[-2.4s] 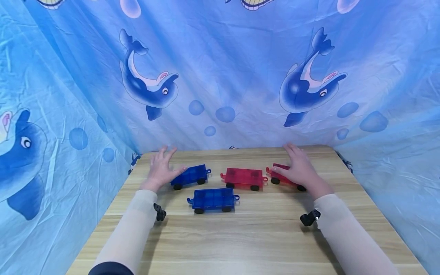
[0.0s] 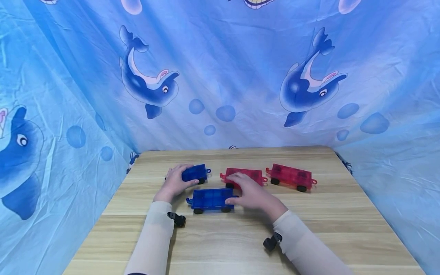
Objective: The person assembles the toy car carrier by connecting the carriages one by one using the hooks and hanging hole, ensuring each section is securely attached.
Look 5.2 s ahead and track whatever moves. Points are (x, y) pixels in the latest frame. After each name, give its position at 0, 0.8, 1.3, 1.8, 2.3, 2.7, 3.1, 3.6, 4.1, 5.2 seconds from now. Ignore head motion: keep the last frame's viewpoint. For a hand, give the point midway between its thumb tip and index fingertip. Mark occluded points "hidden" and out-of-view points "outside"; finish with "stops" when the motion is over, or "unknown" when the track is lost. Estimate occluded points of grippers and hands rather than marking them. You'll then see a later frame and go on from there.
blue toy carriage: (188, 175) (189, 175) (188, 176) (185, 176) (183, 175) (180, 174) (178, 177) (176, 180) stops
blue toy carriage: (212, 199) (213, 199) (215, 197) (219, 193) (222, 190) (223, 188) (220, 186) stops
left hand: (191, 173) (190, 175) (190, 176) (187, 177) (185, 176) (182, 175) (180, 178) (178, 181) stops
right hand: (222, 191) (217, 198) (220, 198) (224, 195) (227, 193) (228, 191) (224, 189) stops

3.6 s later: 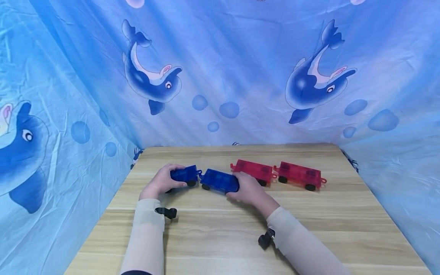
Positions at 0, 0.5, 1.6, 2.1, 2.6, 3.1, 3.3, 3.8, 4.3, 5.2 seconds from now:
blue toy carriage: (179, 176) (180, 177) (179, 179) (177, 180) (174, 182) (172, 182) (172, 182) (171, 182) stops
left hand: (182, 177) (182, 177) (180, 179) (178, 180) (174, 183) unknown
right hand: (225, 185) (225, 184) (225, 185) (224, 186) (224, 185) (224, 185) (223, 185) (225, 183) (235, 173) (246, 172)

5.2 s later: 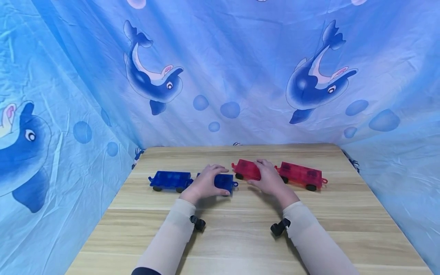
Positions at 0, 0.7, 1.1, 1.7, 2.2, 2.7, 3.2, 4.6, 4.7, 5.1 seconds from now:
blue toy carriage: (214, 183) (214, 183) (213, 183) (211, 183) (211, 183) (210, 182) (209, 180) stops
red toy carriage: (255, 171) (256, 173) (256, 173) (256, 174) (255, 175) (254, 176) (253, 179) stops
left hand: (225, 183) (225, 185) (224, 185) (222, 183) (222, 183) (221, 181) (220, 180) (217, 179) stops
right hand: (247, 172) (250, 173) (250, 174) (251, 175) (249, 175) (249, 177) (248, 180) (246, 182) stops

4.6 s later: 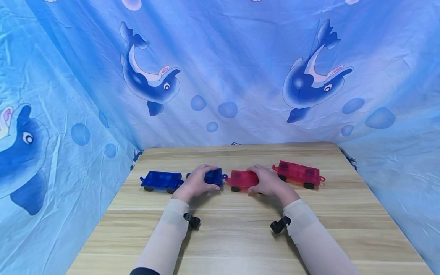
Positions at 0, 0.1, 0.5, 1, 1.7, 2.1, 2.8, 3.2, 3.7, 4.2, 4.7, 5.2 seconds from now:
right hand: (244, 181) (244, 181) (243, 181) (243, 179) (243, 179) (244, 179) (245, 179) (255, 172) (274, 164) (282, 167) (282, 172) (280, 173)

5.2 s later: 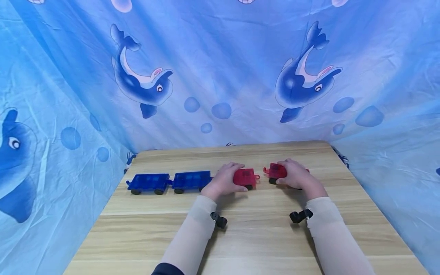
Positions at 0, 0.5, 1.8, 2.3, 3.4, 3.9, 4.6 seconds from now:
red toy carriage: (289, 174) (289, 174) (282, 178) (279, 178) (277, 179) (275, 177) (272, 175)
left hand: (242, 178) (242, 180) (240, 177) (240, 178) (239, 180) (235, 178) (233, 177)
right hand: (275, 173) (274, 173) (267, 177) stops

